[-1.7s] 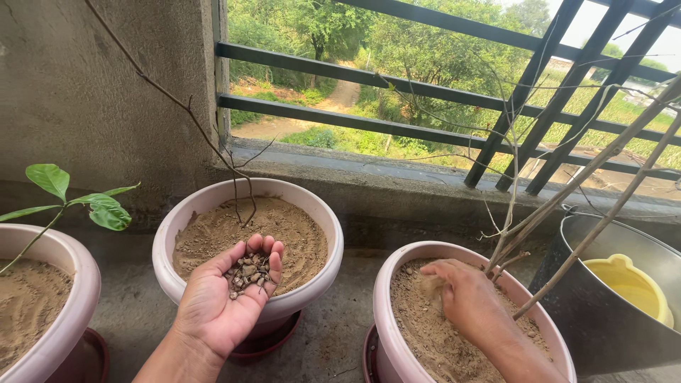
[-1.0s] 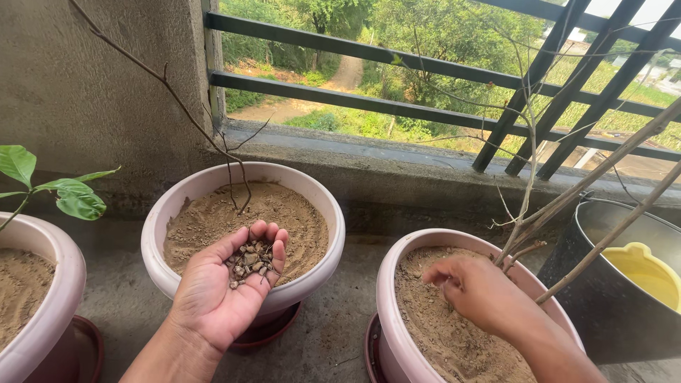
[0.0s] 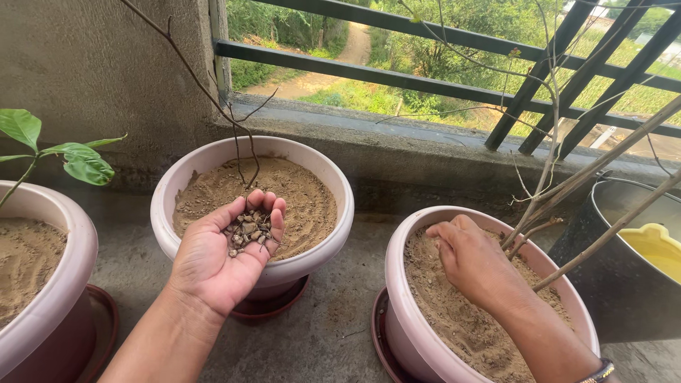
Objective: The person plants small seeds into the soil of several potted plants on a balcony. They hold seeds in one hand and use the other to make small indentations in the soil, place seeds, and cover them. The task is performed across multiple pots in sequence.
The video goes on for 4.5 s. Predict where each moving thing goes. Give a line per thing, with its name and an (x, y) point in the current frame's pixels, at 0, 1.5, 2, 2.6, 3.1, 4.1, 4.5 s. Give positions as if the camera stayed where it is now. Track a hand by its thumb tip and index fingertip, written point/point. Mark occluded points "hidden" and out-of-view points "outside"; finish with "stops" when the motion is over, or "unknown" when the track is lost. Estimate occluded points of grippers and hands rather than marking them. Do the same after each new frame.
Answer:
handful of small pebble-like seeds: (248, 230) (273, 233) (266, 247) (260, 247) (251, 235) (251, 234) (272, 222)
pink pot with several tall sticks: (484, 298) (484, 298) (484, 306) (462, 257) (458, 231) (453, 224) (455, 224)
left hand: (241, 200)/(257, 199) (263, 204)/(279, 201) (257, 215)/(273, 212) (252, 216)/(268, 212) (242, 202)/(257, 199) (240, 203)/(260, 199) (261, 192)/(278, 188)
right hand: (443, 242)/(433, 235) (363, 277)/(383, 237) (397, 334)/(425, 321) (381, 256)/(405, 247) (378, 226)/(401, 218) stops

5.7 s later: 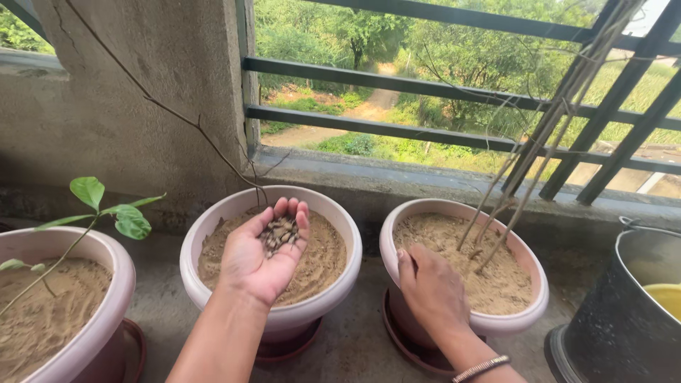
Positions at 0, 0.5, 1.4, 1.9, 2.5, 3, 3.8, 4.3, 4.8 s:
handful of small pebble-like seeds: (279, 234) (257, 234) (269, 239) (309, 231) (305, 242) (299, 243) (279, 246) (290, 249) (319, 236)
pink pot with a single bare branch: (270, 260) (270, 260) (289, 243) (278, 249) stops
left hand: (268, 210)/(282, 205) (246, 213)/(257, 207) (258, 218)/(269, 213) (301, 210)/(313, 206) (299, 219)/(309, 216) (293, 223)/(304, 219) (272, 226)/(281, 222) (284, 229)/(293, 225) (314, 215)/(324, 214)
right hand: (402, 252)/(409, 260) (347, 262)/(381, 238) (361, 232)/(365, 211) (394, 248)/(396, 224) (411, 246)/(415, 230) (430, 239)/(425, 235) (415, 248)/(419, 237) (408, 259)/(407, 245) (449, 253)/(437, 249)

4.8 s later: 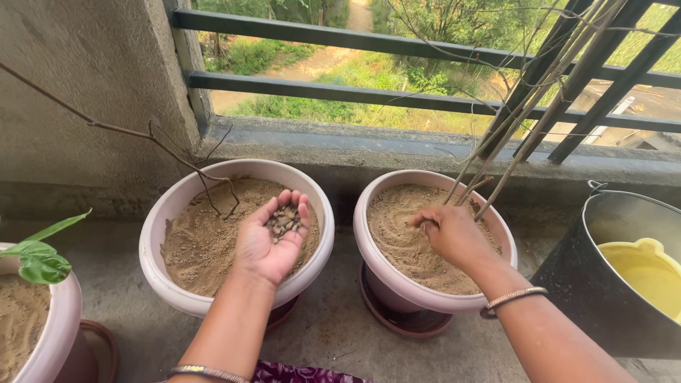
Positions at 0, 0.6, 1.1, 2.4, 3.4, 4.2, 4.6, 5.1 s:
handful of small pebble-like seeds: (283, 221) (298, 227) stops
left hand: (275, 198)/(286, 196) (289, 205)/(300, 203) (292, 206)/(301, 205) (291, 206)/(301, 204) (289, 205)/(300, 204) (290, 207)/(302, 204) (291, 211)/(299, 209) (288, 210)/(298, 208)
right hand: (425, 227)/(414, 223) (440, 269)/(433, 262) (430, 276)/(425, 270) (429, 259)/(434, 264) (490, 249)/(486, 247) (301, 217)/(293, 202) (436, 250)/(455, 254) (430, 262)/(430, 257)

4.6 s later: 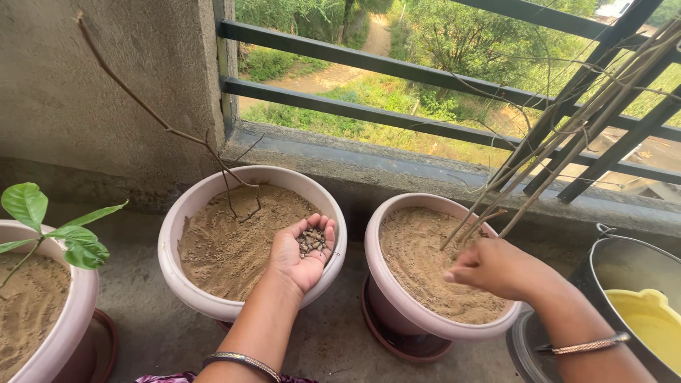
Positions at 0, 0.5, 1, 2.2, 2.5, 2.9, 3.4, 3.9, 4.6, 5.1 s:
right hand: (449, 275)/(466, 281) (440, 286)/(439, 281) (438, 303)/(442, 294) (420, 256)/(426, 257) (347, 233)/(343, 224) (407, 256)/(427, 277) (440, 244)/(431, 223) (445, 293)/(437, 291) (433, 254)/(428, 255) (419, 237)/(416, 235)

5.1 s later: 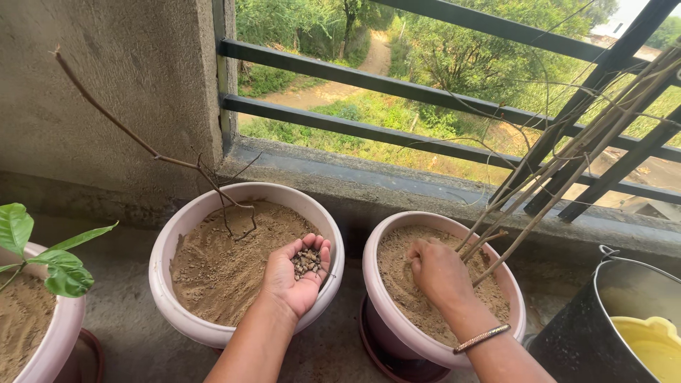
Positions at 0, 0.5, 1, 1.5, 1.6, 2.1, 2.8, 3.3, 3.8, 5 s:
right hand: (418, 258)/(414, 255) (391, 243)/(399, 244) (337, 243)/(327, 221) (396, 295)/(385, 274) (412, 305)/(409, 300) (424, 321)/(415, 304) (395, 290)/(390, 279) (441, 282)/(432, 275) (421, 289)/(418, 284) (417, 286)/(412, 276)

